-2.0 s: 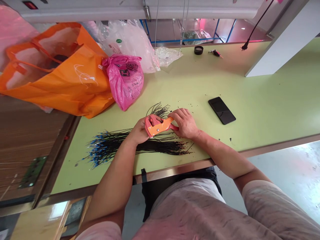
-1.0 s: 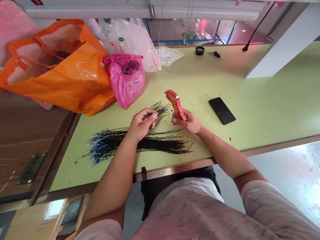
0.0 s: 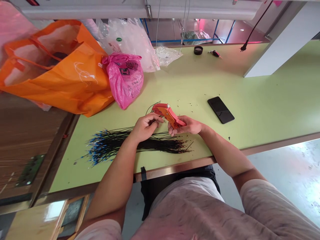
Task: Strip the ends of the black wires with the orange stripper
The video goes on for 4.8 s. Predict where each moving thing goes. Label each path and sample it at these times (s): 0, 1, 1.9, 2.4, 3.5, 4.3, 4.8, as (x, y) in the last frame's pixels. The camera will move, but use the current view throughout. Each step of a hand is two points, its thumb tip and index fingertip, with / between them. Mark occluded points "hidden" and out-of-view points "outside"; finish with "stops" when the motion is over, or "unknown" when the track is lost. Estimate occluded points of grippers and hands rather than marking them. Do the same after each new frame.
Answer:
orange wire stripper: (169, 115) (161, 122) (160, 124) (161, 124) (159, 123) (158, 122) (180, 102)
left hand: (161, 122)/(162, 123) (161, 119)/(156, 119) (163, 129)/(159, 122) (163, 128)/(160, 123) (162, 127)/(159, 125) (163, 127)/(156, 127) (158, 115)/(155, 115)
right hand: (173, 134)/(170, 130) (174, 126)/(169, 116) (169, 124)/(169, 116) (170, 124)/(168, 117) (168, 127)/(168, 122) (168, 127)/(171, 127) (171, 118)/(174, 116)

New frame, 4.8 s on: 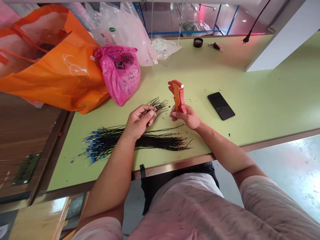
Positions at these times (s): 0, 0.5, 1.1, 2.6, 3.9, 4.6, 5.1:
orange wire stripper: (178, 97) (175, 104) (179, 100) (159, 122) (159, 120) (180, 95) (185, 92)
bunch of black wires: (137, 127) (134, 124) (141, 130) (137, 128) (137, 129) (140, 127) (142, 132)
left hand: (156, 112)/(153, 111) (143, 103)/(139, 102) (166, 123)/(165, 121) (162, 122)/(158, 117) (162, 123)/(159, 118) (161, 117)/(159, 105) (170, 129)/(168, 128)
right hand: (170, 115)/(173, 112) (175, 123)/(172, 120) (174, 120)/(171, 113) (167, 119)/(166, 112) (168, 118)/(170, 118) (172, 109)/(176, 106) (176, 105)/(179, 102)

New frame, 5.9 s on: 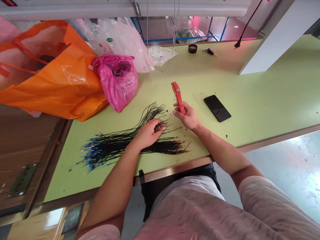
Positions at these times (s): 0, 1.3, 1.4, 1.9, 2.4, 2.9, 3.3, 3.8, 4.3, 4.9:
orange wire stripper: (178, 98) (172, 105) (173, 105) (171, 108) (167, 112) (168, 111) (167, 111) (162, 118) (158, 122) (156, 123)
left hand: (166, 128)/(163, 128) (162, 121)/(161, 113) (163, 123)/(162, 115) (164, 125)/(163, 116) (163, 121)/(158, 118) (162, 127)/(158, 122) (160, 121)/(157, 122) (159, 120)/(157, 121) (158, 124)/(154, 123) (160, 128)/(154, 123)
right hand: (171, 111)/(174, 107) (167, 122)/(167, 116) (166, 122)/(168, 115) (167, 124)/(169, 118) (167, 126)/(167, 120) (168, 124)/(169, 119) (167, 125)/(167, 118) (171, 125)/(166, 116) (168, 125)/(165, 117) (166, 125)/(167, 124)

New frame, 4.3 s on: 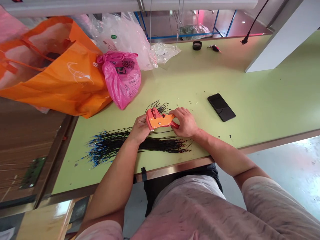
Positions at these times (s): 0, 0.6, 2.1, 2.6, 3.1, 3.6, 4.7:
right hand: (171, 124)/(168, 116) (169, 124)/(170, 122) (168, 125)/(167, 115) (168, 127)/(167, 118) (169, 125)/(170, 122) (168, 125)/(168, 116) (167, 124)/(172, 121)

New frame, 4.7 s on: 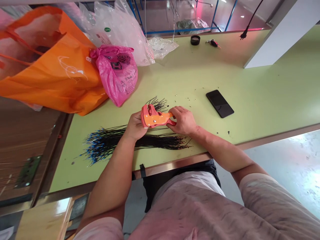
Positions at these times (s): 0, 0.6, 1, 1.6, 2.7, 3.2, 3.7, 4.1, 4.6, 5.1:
orange wire stripper: (157, 118) (157, 120) (157, 120) (157, 120) (188, 90) (198, 83) (198, 83) (192, 87) (180, 93) (180, 96)
bunch of black wires: (135, 129) (136, 129) (136, 129) (136, 129) (136, 126) (143, 128) (144, 134) (142, 133) (142, 132) (146, 134)
left hand: (161, 122)/(156, 117) (161, 120)/(157, 117) (160, 122)/(155, 118) (156, 117)/(153, 119) (153, 110)/(149, 97) (164, 122)/(164, 108) (170, 128)/(170, 126) (163, 125)/(163, 127) (165, 120)/(165, 119) (171, 123)/(172, 123)
right hand: (166, 121)/(170, 118) (165, 123)/(167, 114) (165, 124)/(166, 114) (167, 124)/(169, 119) (180, 99)/(177, 100) (187, 91)/(185, 94) (186, 92)/(184, 93) (179, 98)/(181, 97) (171, 108)/(176, 108) (174, 112)/(183, 112)

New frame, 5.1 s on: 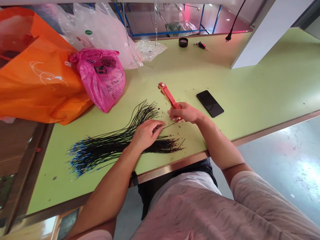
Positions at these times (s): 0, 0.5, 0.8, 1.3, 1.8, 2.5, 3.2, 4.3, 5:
orange wire stripper: (170, 99) (169, 99) (170, 99) (172, 94) (163, 103) (167, 102) (165, 105) (150, 124) (148, 126)
bunch of black wires: (137, 139) (139, 139) (139, 140) (138, 138) (130, 136) (133, 137) (130, 135) (124, 135) (123, 136)
left hand: (163, 126)/(165, 125) (166, 127)/(166, 126) (168, 130)/(167, 128) (161, 123)/(161, 124) (154, 118)/(154, 123) (161, 122)/(160, 124) (156, 119)/(154, 119) (149, 120)/(144, 118) (150, 125)/(145, 123)
right hand: (165, 114)/(174, 115) (162, 114)/(169, 115) (162, 114)/(169, 115) (165, 112)/(170, 110) (160, 120)/(161, 114) (159, 121)/(163, 118) (159, 122)/(162, 119) (160, 125)/(157, 115) (158, 125)/(156, 115)

